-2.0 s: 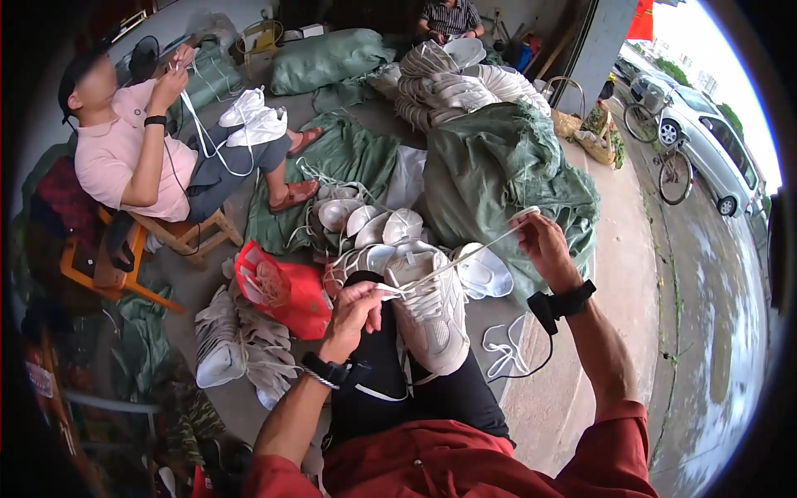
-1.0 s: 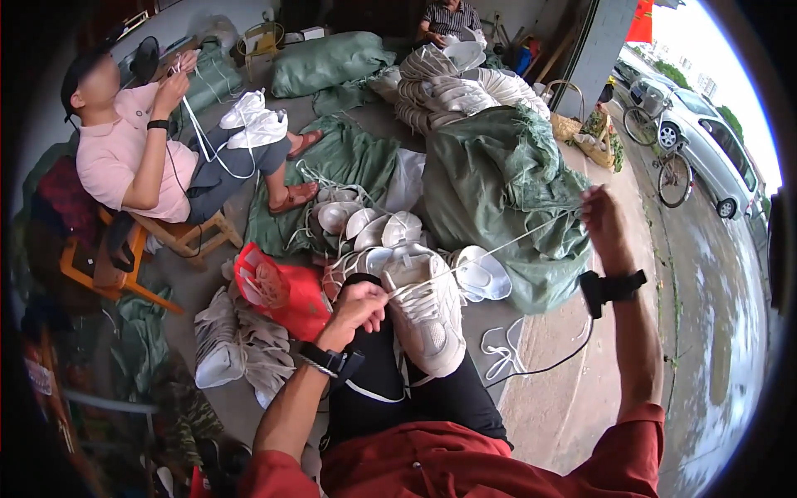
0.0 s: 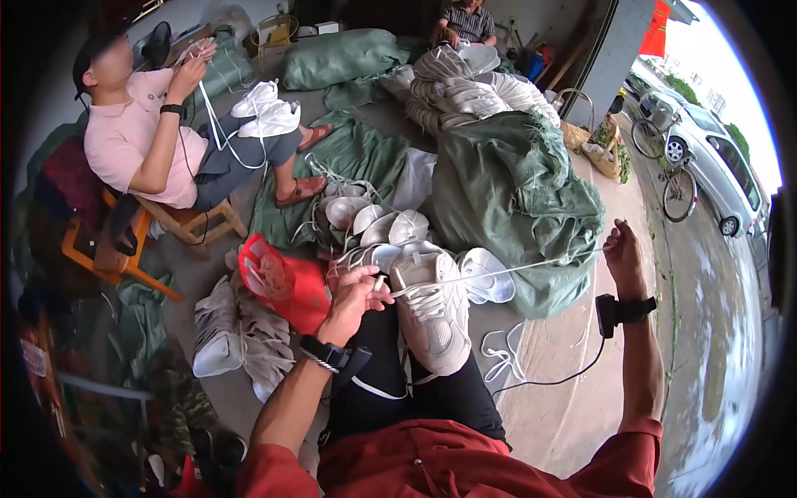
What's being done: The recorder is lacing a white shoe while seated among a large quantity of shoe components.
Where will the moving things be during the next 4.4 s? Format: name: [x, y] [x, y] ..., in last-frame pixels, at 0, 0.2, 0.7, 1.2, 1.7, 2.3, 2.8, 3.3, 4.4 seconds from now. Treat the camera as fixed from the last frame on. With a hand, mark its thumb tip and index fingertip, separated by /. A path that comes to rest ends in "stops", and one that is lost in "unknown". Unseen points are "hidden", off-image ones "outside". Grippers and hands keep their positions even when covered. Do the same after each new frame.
white shoelace: [488, 274] [489, 276] [487, 282] [487, 286] [441, 293] [420, 292] [411, 288] [407, 293] [427, 277]
left hand: [371, 273]/[379, 272] [388, 280]/[390, 284] [393, 296]/[391, 299] [395, 289]/[391, 295] [397, 284]/[394, 286] [389, 289]/[384, 292] [389, 289]/[385, 292] [392, 291]/[388, 291] [418, 279]/[418, 267]
right hand: [623, 221]/[616, 222] [629, 233]/[624, 233] [628, 245]/[624, 244] [616, 252]/[612, 252] [488, 275]/[480, 282] [450, 282]/[448, 294] [439, 272]/[444, 275] [411, 282]/[410, 278] [443, 268]/[443, 265]

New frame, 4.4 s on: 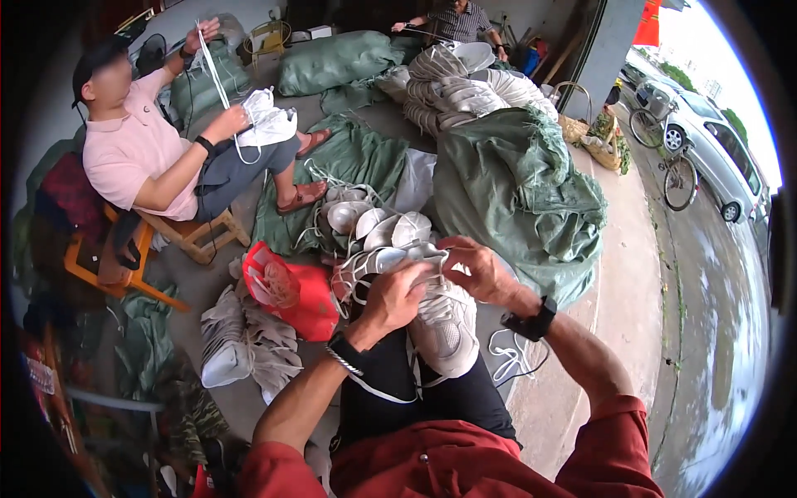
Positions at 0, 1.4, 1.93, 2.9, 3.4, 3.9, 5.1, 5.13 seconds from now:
white shoelace: [431, 281] [431, 281] [364, 283] [377, 294] [444, 265] [446, 270] [453, 262] [453, 262]
left hand: [423, 284]/[422, 272] [403, 279]/[403, 275] [308, 290]/[313, 294] [263, 305]/[268, 306] [401, 298]/[396, 295] [393, 297]/[391, 304] [408, 306]/[405, 299] [410, 308]/[406, 302]
right hand: [447, 271]/[446, 268] [459, 282]/[458, 277] [392, 331]/[386, 324] [444, 247]/[437, 260] [502, 213]/[492, 221] [505, 219]/[495, 226] [530, 207]/[520, 215] [532, 206]/[521, 213]

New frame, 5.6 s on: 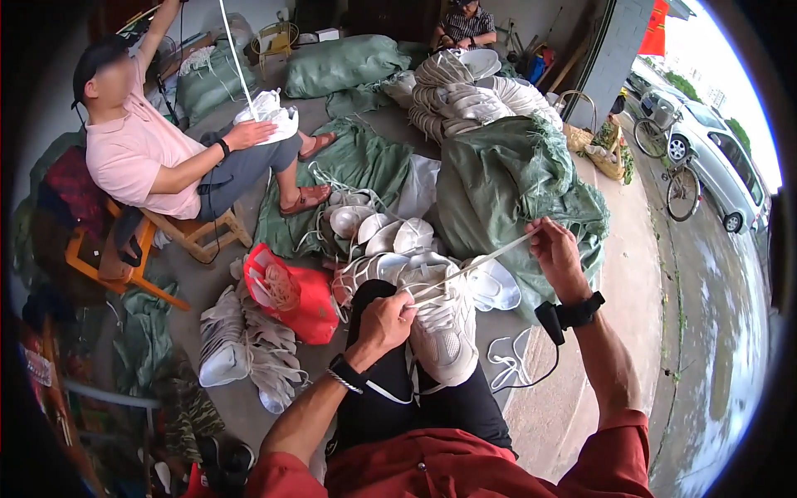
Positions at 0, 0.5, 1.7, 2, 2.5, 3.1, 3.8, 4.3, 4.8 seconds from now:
white shoelace: [461, 271] [455, 276] [423, 294] [410, 299] [409, 302] [413, 301] [410, 299] [437, 274] [449, 297]
left hand: [414, 308]/[408, 307] [406, 313]/[403, 305] [403, 297]/[400, 311] [401, 301]/[399, 315] [399, 303]/[401, 314] [402, 297]/[399, 296] [400, 292]/[399, 281] [397, 295]/[403, 283] [433, 285]/[434, 280]
right hand: [547, 218]/[537, 224] [532, 220]/[522, 229] [470, 253]/[466, 255] [419, 282]/[418, 279] [422, 292]/[421, 291] [416, 292]/[417, 291] [415, 292]/[416, 289] [476, 250]/[479, 248] [468, 280]/[466, 284]

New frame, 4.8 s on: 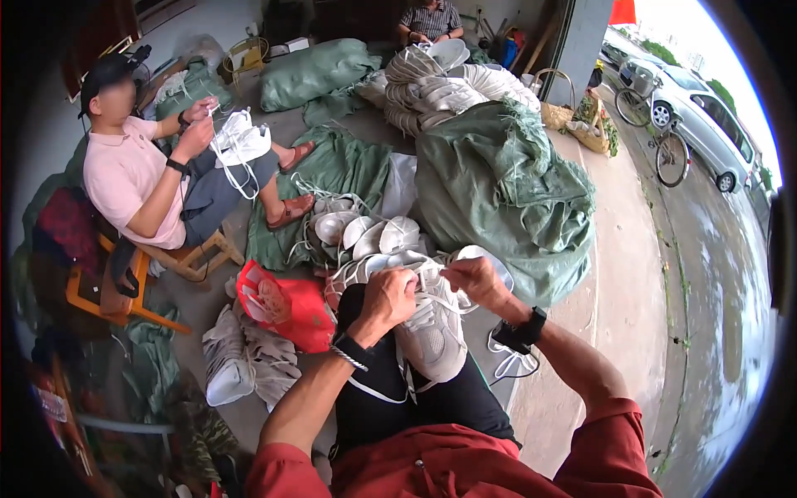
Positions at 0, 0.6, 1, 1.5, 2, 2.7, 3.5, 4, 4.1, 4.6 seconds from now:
white shoelace: [431, 294] [432, 297] [431, 292] [428, 293] [381, 289] [409, 290] [401, 293] [410, 289] stops
left hand: [412, 283]/[414, 278] [413, 278]/[417, 273] [419, 278]/[421, 275] [419, 280]/[418, 278] [318, 308]/[317, 304] [383, 316]/[379, 319] [376, 304]/[379, 312] [380, 304]/[381, 321] [381, 299]/[380, 317] [383, 313]/[382, 318]
right hand: [447, 274]/[446, 278] [440, 287]/[446, 290] [433, 281]/[436, 288] [434, 281]/[434, 273] [429, 274]/[423, 267] [441, 291]/[448, 292] [428, 287]/[426, 283] [450, 278]/[450, 276] [446, 273]/[449, 271] [436, 281]/[441, 279]

